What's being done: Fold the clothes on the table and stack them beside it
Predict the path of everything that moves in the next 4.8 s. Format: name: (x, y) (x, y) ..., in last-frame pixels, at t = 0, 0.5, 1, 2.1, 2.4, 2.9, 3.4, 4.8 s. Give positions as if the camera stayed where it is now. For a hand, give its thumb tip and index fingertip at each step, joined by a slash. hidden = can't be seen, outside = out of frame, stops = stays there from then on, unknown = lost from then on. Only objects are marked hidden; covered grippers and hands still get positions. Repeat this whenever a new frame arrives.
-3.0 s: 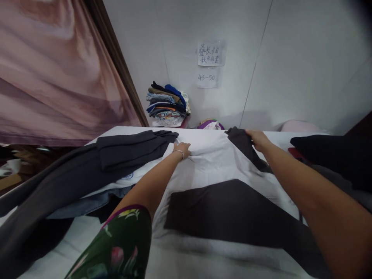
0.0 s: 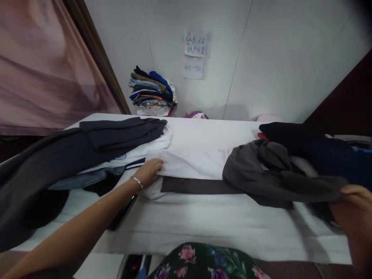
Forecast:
white hoodie with dark gray sleeves and hood: (226, 177) (226, 180) (222, 176) (224, 174) (222, 175) (219, 173) (218, 167) (223, 170)
left hand: (155, 174)/(160, 173) (156, 177)/(163, 175) (153, 162)/(152, 160) (173, 156)/(168, 147) (178, 164)/(175, 156) (176, 158)/(173, 152) (178, 150)/(174, 146) (164, 168)/(173, 159)

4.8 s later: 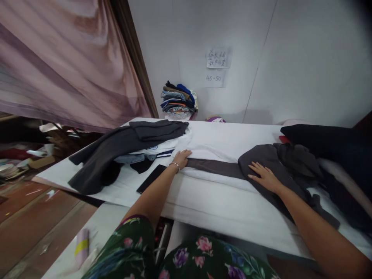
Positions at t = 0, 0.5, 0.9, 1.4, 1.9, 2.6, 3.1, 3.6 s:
white hoodie with dark gray sleeves and hood: (237, 166) (236, 164) (235, 164) (235, 164) (235, 163) (227, 158) (225, 159) (227, 161)
left hand: (185, 159)/(192, 153) (185, 158)/(191, 152) (186, 157)/(191, 151) (186, 157)/(191, 151) (186, 158)/(192, 152) (186, 159)/(192, 154) (189, 155)/(190, 153) (186, 145)/(178, 141)
right hand: (249, 175)/(247, 166) (293, 214)/(296, 201) (323, 221)/(333, 212) (328, 219)/(309, 195) (337, 181)/(342, 165) (195, 150)/(185, 140) (215, 155)/(211, 149) (268, 146)/(268, 140)

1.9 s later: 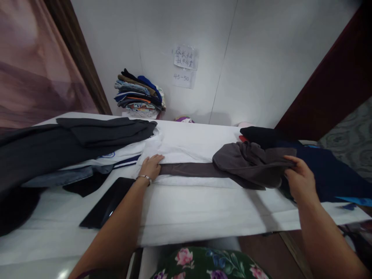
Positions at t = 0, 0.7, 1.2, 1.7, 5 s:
white hoodie with dark gray sleeves and hood: (212, 164) (203, 159) (202, 161) (202, 163) (203, 163)
left hand: (158, 165)/(165, 157) (158, 167)/(165, 160) (162, 161)/(162, 158) (157, 150)/(146, 146) unknown
right hand: (284, 169)/(284, 156) (169, 155)/(156, 144) (192, 158)/(187, 152) (234, 145)/(234, 140) (221, 166)/(222, 159)

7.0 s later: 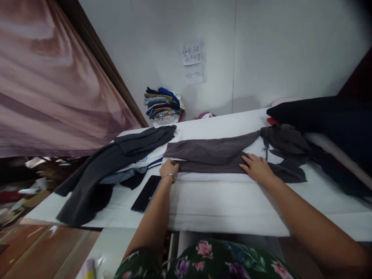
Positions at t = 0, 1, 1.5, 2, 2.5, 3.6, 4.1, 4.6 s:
right hand: (241, 163)/(242, 157) (287, 176)/(284, 165) (293, 170)/(288, 168) (253, 169)/(246, 158) (210, 161)/(209, 153) stops

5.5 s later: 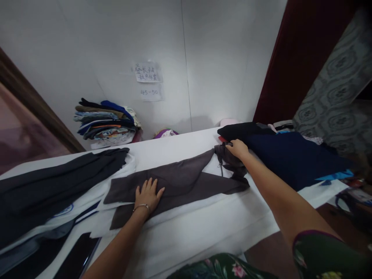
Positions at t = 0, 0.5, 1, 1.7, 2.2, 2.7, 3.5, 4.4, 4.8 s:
right hand: (227, 146)/(230, 143) (224, 149)/(228, 148) (225, 150)/(229, 150) (231, 151)/(232, 155) (229, 161)/(230, 165) (240, 172)/(236, 167) (232, 177)/(235, 168) (214, 154)/(212, 150) (212, 151)/(210, 148)

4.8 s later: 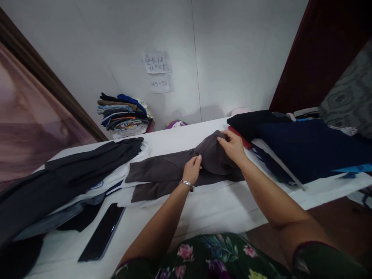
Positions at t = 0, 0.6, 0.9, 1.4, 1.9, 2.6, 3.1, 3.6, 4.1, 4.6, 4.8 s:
left hand: (200, 155)/(202, 159) (188, 145)/(199, 151) (193, 153)/(195, 152) (185, 155)/(185, 153) (184, 156)/(179, 154) (174, 162)/(175, 161) (175, 162)/(176, 161) (176, 160)/(176, 160) (169, 159)/(169, 159) (213, 177)/(216, 173) (209, 165)/(212, 164)
right hand: (218, 139)/(216, 136) (197, 167)/(190, 159) (202, 179)/(196, 175) (220, 178)/(217, 167) (217, 177)/(213, 167) (200, 155)/(200, 149) (206, 152)/(207, 147) (252, 172)/(249, 162) (226, 178)/(220, 170) (238, 177)/(234, 165) (234, 176)/(231, 168)

